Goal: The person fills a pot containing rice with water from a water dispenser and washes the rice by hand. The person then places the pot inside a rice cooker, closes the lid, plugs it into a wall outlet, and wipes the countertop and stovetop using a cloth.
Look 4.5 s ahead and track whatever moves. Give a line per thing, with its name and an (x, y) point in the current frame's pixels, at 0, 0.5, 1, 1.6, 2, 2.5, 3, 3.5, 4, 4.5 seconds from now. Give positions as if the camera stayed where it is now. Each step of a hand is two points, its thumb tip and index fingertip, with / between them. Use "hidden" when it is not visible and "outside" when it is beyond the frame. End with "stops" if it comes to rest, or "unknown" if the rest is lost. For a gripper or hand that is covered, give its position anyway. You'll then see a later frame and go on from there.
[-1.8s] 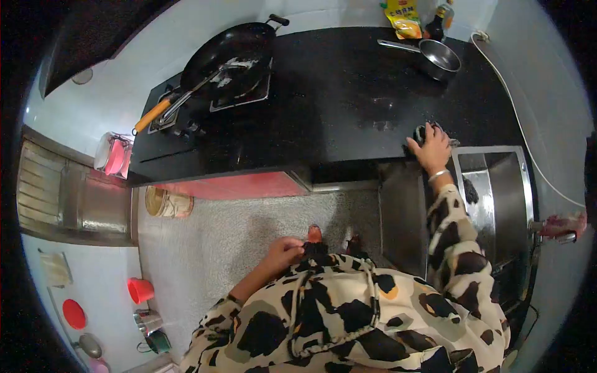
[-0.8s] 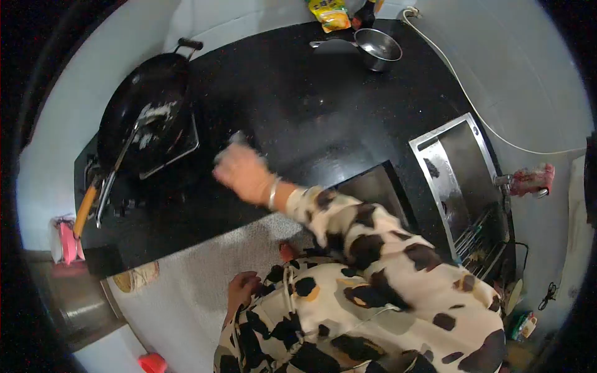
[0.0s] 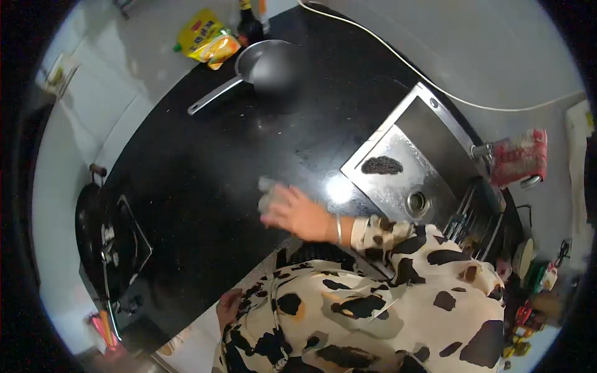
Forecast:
grey wiping cloth: (269, 196) (370, 102) (389, 81) (386, 79) (331, 56) (309, 127) (199, 231) (228, 203) (173, 309) (152, 318)
left hand: (239, 298)/(239, 292) (252, 285)/(253, 278) (258, 285)/(255, 281) (262, 284)/(262, 278) (273, 282)/(271, 277) (270, 283)/(266, 278) (263, 309)/(262, 304) (267, 347)/(267, 344) (254, 371)/(253, 366) (240, 372)/(238, 369)
right hand: (283, 209)/(272, 203) (362, 122)/(356, 113) (396, 71)/(393, 64) (393, 69)/(392, 61) (319, 68)/(312, 60) (312, 130)/(300, 121) (215, 239)/(202, 237) (234, 203)/(217, 191) (176, 304)/(159, 310) (165, 321)/(151, 322)

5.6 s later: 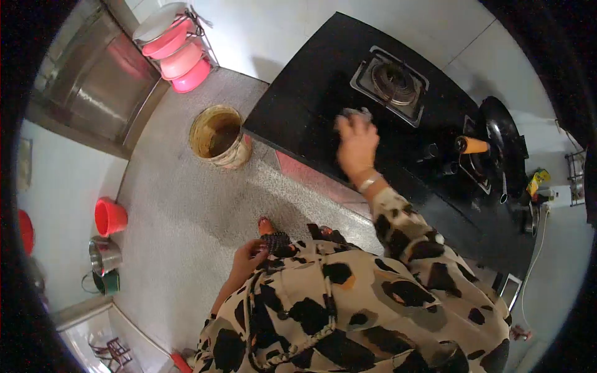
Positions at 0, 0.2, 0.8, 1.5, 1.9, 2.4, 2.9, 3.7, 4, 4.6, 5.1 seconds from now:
grey wiping cloth: (354, 117) (256, 104) (316, 58) (369, 8) (459, 94) (393, 43) (325, 12) (344, 30) (325, 33) (341, 28) (331, 44)
left hand: (266, 252)/(265, 244) (227, 239)/(228, 234) (222, 204)/(223, 199) (226, 159)/(227, 157) (235, 172)/(235, 170) (236, 166)/(235, 167) (237, 153)/(237, 156) (234, 168)/(235, 170) (229, 164)/(232, 163) (218, 175)/(220, 175) (221, 177)/(223, 176)
right hand: (350, 138)/(342, 117) (266, 116)/(249, 99) (314, 65)/(312, 53) (377, 11)/(379, 3) (458, 96)/(467, 96) (387, 41)/(391, 44) (344, 13)/(346, 9) (357, 27)/(356, 21) (333, 46)/(330, 42) (355, 28)/(346, 19) (325, 61)/(329, 49)

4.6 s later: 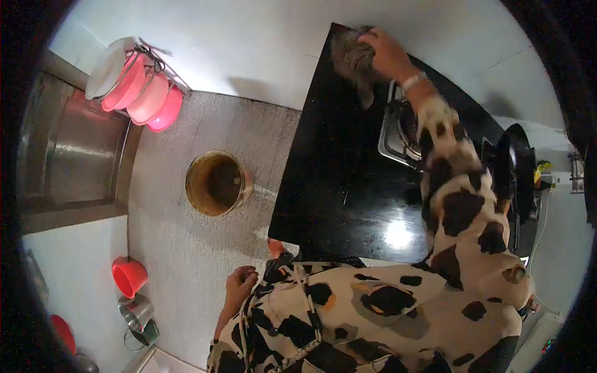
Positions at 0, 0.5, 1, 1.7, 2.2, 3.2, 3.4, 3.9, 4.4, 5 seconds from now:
grey wiping cloth: (353, 59) (344, 88) (315, 174) (271, 242) (289, 225) (329, 92) (390, 39) (446, 87) (286, 50) (292, 124)
right hand: (371, 59)/(358, 46) (340, 114)/(342, 95) (344, 171)/(328, 141) (294, 255)/(284, 252) (304, 238)/(294, 231) (345, 89)/(346, 78) (400, 45)/(406, 35) (446, 90)/(447, 82) (301, 44)/(293, 31) (303, 152)/(289, 141)

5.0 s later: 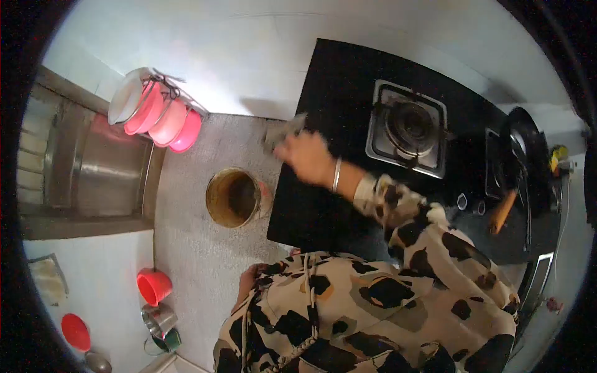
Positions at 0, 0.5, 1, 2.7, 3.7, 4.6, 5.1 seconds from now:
grey wiping cloth: (283, 134) (382, 228) (334, 218) (440, 236) (508, 255) (526, 305) (523, 313)
left hand: (265, 274)/(263, 267) (263, 261)/(267, 255) (258, 269)/(261, 263) (344, 285)/(345, 280) (433, 293)/(433, 286) (485, 306)/(484, 302) (486, 301)/(486, 297)
right hand: (295, 158)/(282, 149) (402, 258)/(397, 241) (321, 244)/(318, 234) (424, 255)/(424, 248) (500, 263)/(508, 255) (523, 311)/(526, 307) (524, 307)/(523, 306)

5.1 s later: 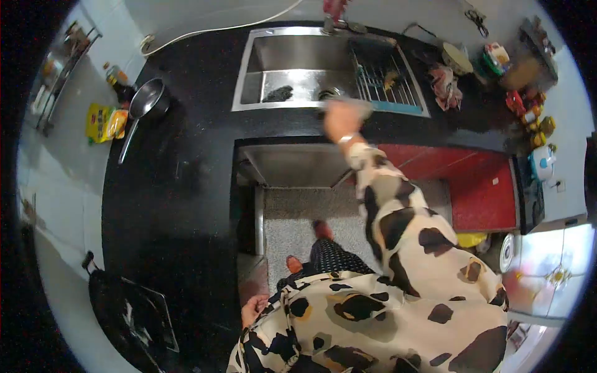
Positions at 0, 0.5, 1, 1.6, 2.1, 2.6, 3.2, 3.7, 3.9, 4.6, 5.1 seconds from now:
grey wiping cloth: (347, 108) (406, 120) (465, 121) (453, 120) (498, 129) (491, 122) (426, 51) (438, 110) (416, 48) (456, 95) (460, 80)
crumpled pink and beige towel: (445, 88) (445, 88) (445, 88) (445, 88) (443, 86) (439, 74) hidden hidden hidden hidden hidden
left hand: (266, 302)/(265, 295) (322, 222)/(320, 215) (369, 166)/(368, 164) (422, 127)/(421, 126) (448, 90)/(442, 67) (448, 65)/(438, 59) unknown
right hand: (332, 113)/(332, 113) (409, 137)/(407, 124) (457, 126)/(457, 122) (453, 131)/(453, 121) (495, 136)/(499, 130) (487, 133)/(488, 124) (423, 56)/(421, 49) (449, 120)/(444, 115) (418, 58)/(415, 50) (460, 109)/(459, 99) (456, 88)/(455, 84)

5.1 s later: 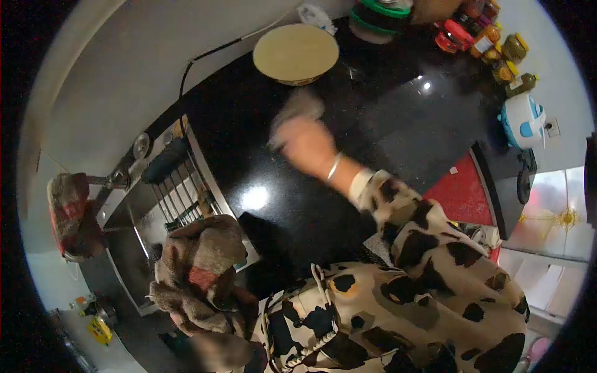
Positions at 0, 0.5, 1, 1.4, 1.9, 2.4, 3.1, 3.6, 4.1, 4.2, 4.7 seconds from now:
grey wiping cloth: (296, 115) (404, 111) (286, 234) (438, 145) (364, 162) (480, 108) (509, 163) (504, 154) (513, 200) (510, 187) (509, 184)
crumpled pink and beige towel: hidden (211, 154) (229, 131) stops
right hand: (292, 143)/(286, 137) (404, 132)/(404, 117) (308, 250)/(301, 250) (430, 161)/(434, 147) (372, 187)/(367, 172) (477, 116)/(481, 110) (501, 165)/(502, 160) (502, 163)/(501, 160) (505, 202)/(508, 194) (506, 190)/(507, 182) (503, 196)/(510, 186)

